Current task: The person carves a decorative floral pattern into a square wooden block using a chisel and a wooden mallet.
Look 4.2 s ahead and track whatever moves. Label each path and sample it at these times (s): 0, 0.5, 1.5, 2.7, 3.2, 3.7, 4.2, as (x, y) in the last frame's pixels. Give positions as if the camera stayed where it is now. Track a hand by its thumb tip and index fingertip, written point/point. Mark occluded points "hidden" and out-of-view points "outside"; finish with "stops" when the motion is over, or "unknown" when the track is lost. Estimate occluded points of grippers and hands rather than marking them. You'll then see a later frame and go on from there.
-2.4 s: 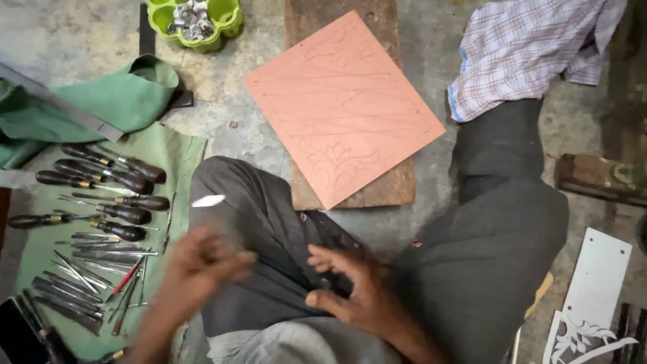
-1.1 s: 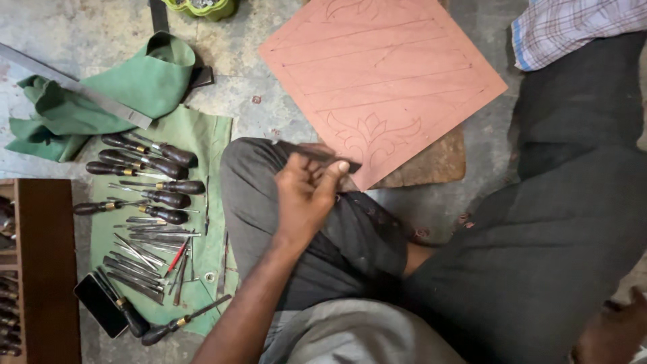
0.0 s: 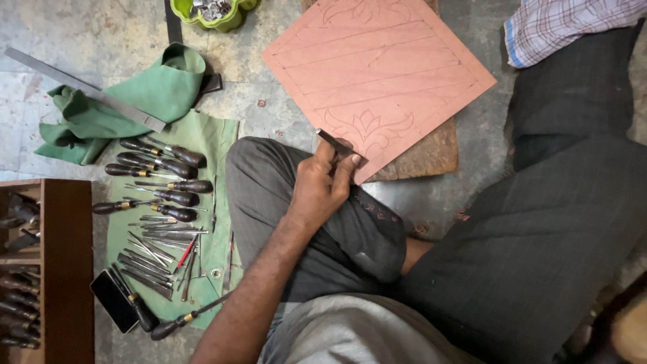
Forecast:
two-tone wooden mallet: (629, 329) (624, 283) (422, 140) (436, 142) (447, 122) (441, 142) (454, 123)
left hand: (354, 157)/(344, 149) (363, 157)/(353, 155) (361, 171)/(360, 158) (364, 167)/(362, 158) (368, 158)/(361, 153) (371, 165)/(369, 156) (368, 159)/(361, 155)
right hand: (542, 287)/(579, 243) (529, 272)/(572, 214) (455, 146)/(455, 116) (447, 140)/(441, 108) (480, 132)/(476, 95) (457, 139)/(447, 114) (487, 139)/(494, 96)

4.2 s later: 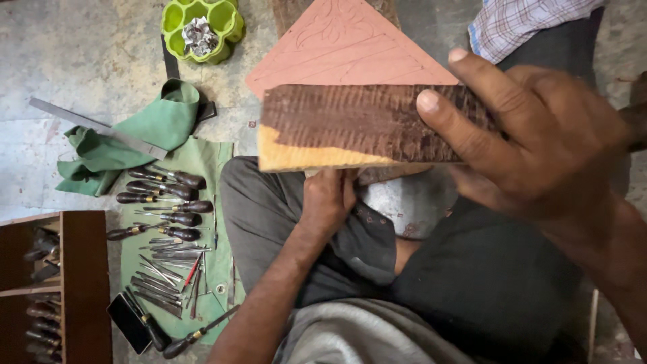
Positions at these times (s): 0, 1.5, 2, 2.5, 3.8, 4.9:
two-tone wooden mallet: (404, 126) (417, 139) (405, 126) (421, 152) (446, 131) (446, 125)
left hand: (351, 171)/(344, 168) (358, 172)/(352, 160) (356, 171)/(351, 164) (365, 174)/(367, 161) (364, 162)/(359, 155) (366, 158)/(359, 153)
right hand: (439, 137)/(428, 99) (426, 136)/(407, 112) (439, 141)/(442, 95) (428, 139)/(417, 116) (474, 140)/(464, 106) (477, 136)/(478, 98)

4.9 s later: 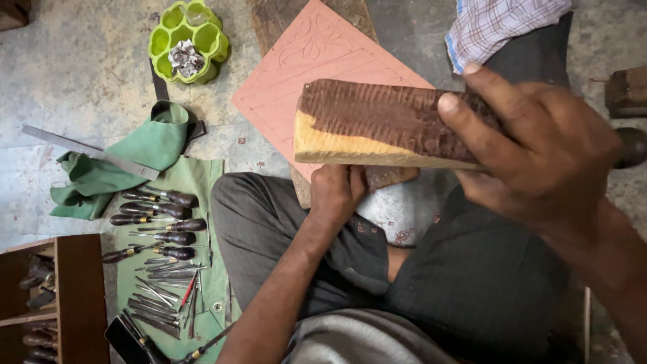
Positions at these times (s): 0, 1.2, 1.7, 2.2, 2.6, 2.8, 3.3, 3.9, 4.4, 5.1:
two-tone wooden mallet: (425, 127) (427, 119) (420, 132) (437, 114) (429, 131) (444, 122) (452, 93) (449, 107) (447, 114) (446, 116)
left hand: (357, 165)/(351, 160) (358, 159)/(355, 156) (366, 162)/(360, 158) (360, 150)/(354, 146) (370, 157)/(365, 155) (367, 152)/(361, 148) (366, 151)/(359, 148) (367, 144)/(360, 143) (363, 147)/(359, 142) (365, 150)/(360, 135)
right hand: (456, 137)/(450, 101) (465, 129)/(463, 90) (436, 134)/(425, 103) (477, 127)/(474, 87) (443, 129)/(423, 102) (459, 134)/(455, 103) (472, 131)/(525, 68) (472, 126)/(474, 83) (473, 132)/(486, 83) (458, 127)/(454, 92)

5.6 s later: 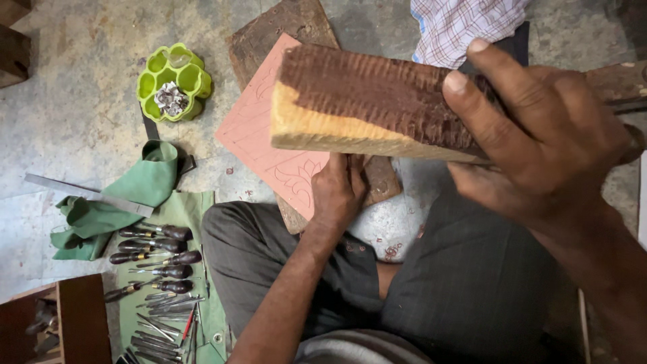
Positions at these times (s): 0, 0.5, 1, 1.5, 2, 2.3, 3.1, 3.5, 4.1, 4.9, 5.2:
two-tone wooden mallet: (414, 109) (426, 124) (417, 117) (431, 125) (434, 130) (428, 132) (419, 129) (445, 121) (432, 102) (439, 121) (436, 123)
left hand: (357, 155)/(350, 148) (362, 162)/(356, 151) (360, 157)/(352, 151) (356, 158)/(349, 156) (353, 160)/(348, 160) (359, 164)/(356, 162) (366, 170)/(365, 164) (365, 156)/(359, 146) (368, 161)/(362, 156) stops
right hand: (447, 129)/(455, 81) (439, 131)/(422, 103) (449, 135)/(450, 92) (458, 141)/(462, 98) (464, 145)/(466, 101) (455, 147)/(461, 105) (432, 146)/(457, 102) (471, 139)/(476, 98) (460, 129)/(492, 84) (466, 143)/(471, 97) (464, 139)/(468, 98)

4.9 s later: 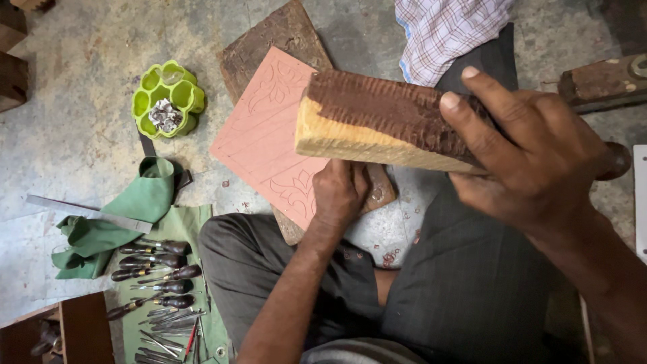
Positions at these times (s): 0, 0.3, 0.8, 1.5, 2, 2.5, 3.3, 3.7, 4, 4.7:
flat dark steel chisel: hidden hidden hidden (353, 141) (256, 200) (278, 195) (285, 190) (299, 196) (290, 191) (298, 193)
two-tone wooden mallet: (423, 125) (419, 127) (419, 111) (443, 122) (549, 212) (482, 214) (468, 171) (310, 174) (299, 175) (294, 178)
left hand: (359, 159)/(351, 156) (359, 161)/(351, 157) (361, 161)/(354, 158) (347, 156)/(342, 141) (268, 206)/(262, 211) (288, 205)/(281, 207) (293, 207)/(286, 203) (301, 209)/(295, 194) (300, 204)/(289, 197) (300, 203)/(292, 193)
right hand: (450, 146)/(451, 102) (448, 142)/(448, 103) (448, 145)/(481, 92) (487, 180)/(492, 137) (527, 276)/(536, 232) (467, 283)/(479, 234) (455, 235)/(485, 183) (362, 205)/(314, 159) (346, 202)/(287, 156) (339, 200)/(281, 160)

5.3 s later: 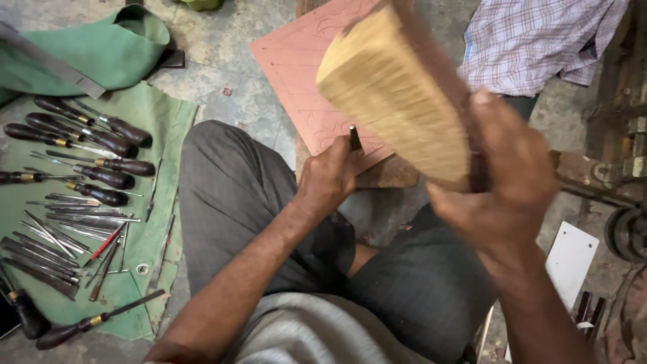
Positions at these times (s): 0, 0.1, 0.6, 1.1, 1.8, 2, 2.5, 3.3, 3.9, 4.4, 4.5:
flat dark steel chisel: (355, 140) (355, 139) (359, 139) (372, 140) (374, 132) (374, 132) (374, 131) (374, 132) (375, 132) (381, 136) (375, 130)
two-tone wooden mallet: (425, 106) (408, 131) (432, 124) (435, 129) (455, 101) (433, 128) (463, 108) (485, 101) (480, 110) (453, 126) (462, 121)
left hand: (351, 158)/(348, 151) (348, 158)/(349, 149) (362, 151)/(354, 145) (366, 151)/(367, 142) (370, 148)/(367, 143) (365, 151)/(367, 139) (376, 145)/(369, 141) (379, 146)/(368, 140) (382, 145)/(371, 142) (385, 146)/(383, 131) (385, 145)/(381, 138)
right hand: (433, 172)/(470, 103) (431, 181)/(440, 114) (453, 167)/(482, 113) (449, 162)/(461, 108) (451, 153)/(511, 101) (452, 181)/(462, 119) (472, 158)/(534, 109) (487, 157)/(564, 110) (488, 159)/(549, 110) (463, 172)/(489, 120) (473, 164)/(516, 114)

